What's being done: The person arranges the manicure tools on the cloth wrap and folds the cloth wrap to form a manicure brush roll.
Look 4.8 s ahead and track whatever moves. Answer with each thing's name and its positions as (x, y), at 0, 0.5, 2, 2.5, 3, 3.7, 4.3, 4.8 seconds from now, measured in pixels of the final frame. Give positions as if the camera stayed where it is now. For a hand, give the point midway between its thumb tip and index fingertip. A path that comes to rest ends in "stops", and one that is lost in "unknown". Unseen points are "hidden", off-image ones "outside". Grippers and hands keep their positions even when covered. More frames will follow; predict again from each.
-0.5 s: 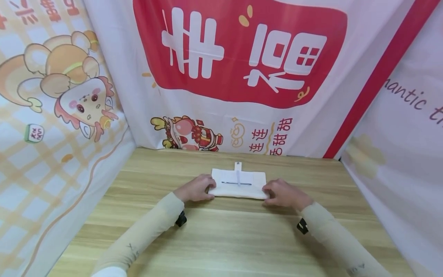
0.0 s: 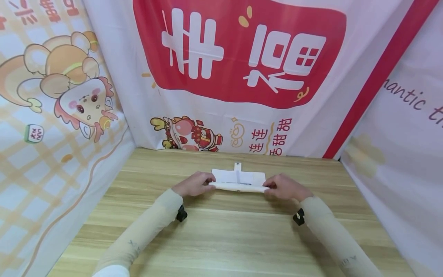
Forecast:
left hand: (213, 185) (213, 176) (227, 180) stops
right hand: (260, 190) (260, 179) (237, 166) (235, 162) (235, 170) (235, 177) (235, 180) (237, 180)

